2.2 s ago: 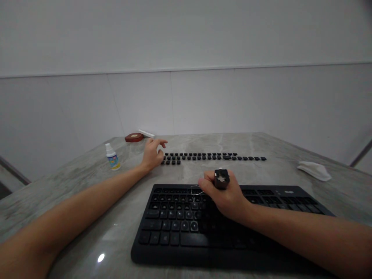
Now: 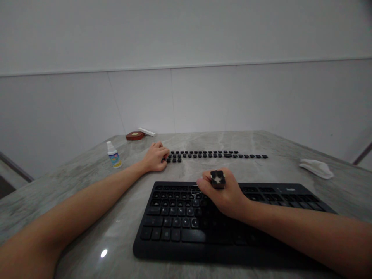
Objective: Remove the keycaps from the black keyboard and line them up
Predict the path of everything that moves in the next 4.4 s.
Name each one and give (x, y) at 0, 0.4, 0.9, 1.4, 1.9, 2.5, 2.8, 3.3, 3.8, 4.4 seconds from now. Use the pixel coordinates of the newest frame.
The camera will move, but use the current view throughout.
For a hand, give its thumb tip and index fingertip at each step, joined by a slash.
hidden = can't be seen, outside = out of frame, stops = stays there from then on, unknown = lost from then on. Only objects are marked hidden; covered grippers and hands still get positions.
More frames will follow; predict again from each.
black keycap puller with wire loop: (217, 180) (217, 180) (218, 181) (236, 263) (226, 245) (231, 233) (230, 236) (229, 238) (226, 238) (225, 239)
left hand: (163, 162)/(165, 160) (163, 162)/(165, 160) (163, 160)/(166, 159) (182, 215)/(181, 204) (193, 206)/(188, 206) (186, 203)/(186, 209) (186, 203)/(182, 208) stops
right hand: (200, 182)/(219, 192) (200, 182)/(219, 191) (200, 181)/(219, 193) (206, 246)/(224, 244) (206, 230)/(219, 233) (208, 211)/(201, 211) (204, 210)/(210, 214) (206, 212)/(212, 217) (206, 213)/(215, 214) (208, 217)/(214, 216)

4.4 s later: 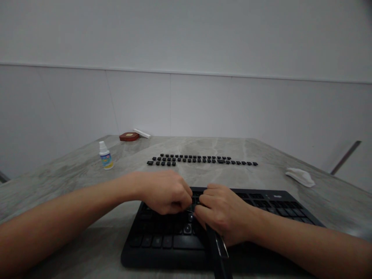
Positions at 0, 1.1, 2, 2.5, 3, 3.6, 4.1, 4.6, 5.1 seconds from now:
black keycap puller with wire loop: (217, 245) (207, 211) (203, 206) (203, 192) (204, 190) (201, 199) (201, 217) (201, 220) (216, 189)
left hand: (178, 208)/(174, 213) (186, 203)/(185, 204) (188, 200)/(187, 204) (189, 201)/(191, 204) (191, 213)/(192, 215) (189, 210)/(188, 212) (189, 212)/(183, 213) (188, 211)/(184, 214) (197, 210)/(189, 214)
right hand: (201, 223)/(206, 222) (202, 210)/(209, 215) (202, 210)/(211, 216) (198, 203)/(209, 210) (197, 203)/(207, 210) (199, 205)/(209, 215) (202, 211)/(205, 220) (200, 210)/(209, 218) (202, 194)/(217, 204)

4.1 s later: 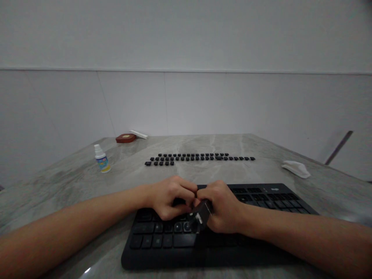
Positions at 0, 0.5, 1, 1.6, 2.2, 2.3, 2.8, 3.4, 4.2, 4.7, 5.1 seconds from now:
black keycap puller with wire loop: (201, 215) (200, 217) (213, 186) (229, 177) (239, 162) (238, 163) (235, 166) (235, 168) (233, 172) stops
black keycap: hidden hidden (201, 187) (203, 188) (187, 179) (183, 173) (178, 172) (185, 177) (183, 176) (181, 175) (179, 172)
left hand: (188, 210)/(182, 212) (187, 209)/(182, 212) (195, 207)/(188, 212) (197, 197)/(196, 201) (193, 184)/(200, 168) (189, 177)/(193, 172) (180, 168)/(179, 171) (173, 171)/(178, 172) (181, 177)/(187, 177) (180, 174)/(184, 178) (176, 169)/(184, 173)
right hand: (201, 208)/(204, 217) (199, 207)/(208, 215) (200, 192)/(216, 200) (207, 179)/(223, 191) (212, 169)/(229, 182) (212, 170)/(228, 183) (210, 173)/(223, 188) (209, 174)/(225, 189) (207, 175)/(225, 188) (207, 177)/(224, 190) (206, 177)/(222, 191)

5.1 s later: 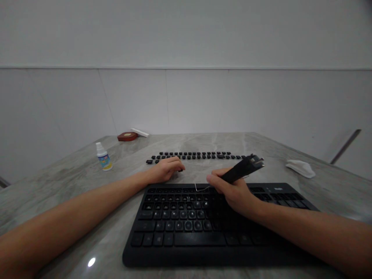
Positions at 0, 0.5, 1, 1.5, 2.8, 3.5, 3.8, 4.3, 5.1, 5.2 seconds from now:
black keycap puller with wire loop: (235, 173) (235, 174) (235, 175) (235, 176) (234, 180) stops
black keycap: (181, 170) (182, 172) (184, 174) (183, 176) (178, 163) stops
left hand: (177, 167)/(185, 171) (180, 170)/(184, 174) (175, 171)/(187, 172) (181, 176)/(187, 178) (179, 170)/(180, 162) (172, 166)/(179, 151) (164, 166)/(175, 156) (165, 166)/(176, 158) (171, 166)/(181, 164) (171, 166)/(181, 164)
right hand: (208, 176)/(225, 190) (206, 177)/(224, 192) (207, 177)/(224, 192) (206, 178)/(226, 191) (205, 181)/(224, 192) (202, 180)/(224, 192) stops

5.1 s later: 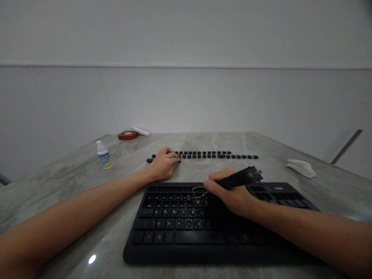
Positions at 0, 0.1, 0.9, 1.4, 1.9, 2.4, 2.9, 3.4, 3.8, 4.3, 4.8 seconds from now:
left hand: (172, 165)/(182, 163) (171, 165)/(181, 163) (166, 161)/(176, 159) (167, 161)/(176, 160) (163, 160)/(172, 157) (163, 161)/(172, 159) (163, 161)/(172, 159) (157, 155)/(166, 151) (159, 156)/(167, 154) stops

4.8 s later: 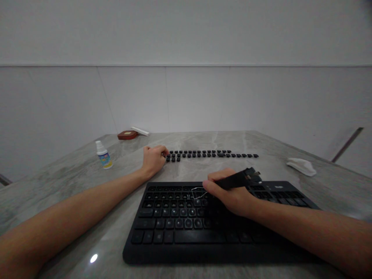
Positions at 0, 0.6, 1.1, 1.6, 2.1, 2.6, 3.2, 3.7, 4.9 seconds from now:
black keycap puller with wire loop: (232, 181) (229, 238) (229, 241) (224, 243) (221, 235) (217, 213) (213, 205) (209, 197) (210, 198)
left hand: (161, 156)/(168, 156) (172, 160)/(181, 164) (197, 204)/(194, 206) (195, 199)/(195, 207) (193, 198)/(197, 205) (197, 197)/(197, 203) stops
right hand: (202, 182)/(221, 192) (203, 208)/(219, 214) (205, 211)/(215, 213) (206, 210)/(213, 214) (205, 206)/(211, 213) (205, 204)/(219, 207) (208, 203)/(220, 205) (210, 202)/(219, 204) (211, 202)/(219, 204)

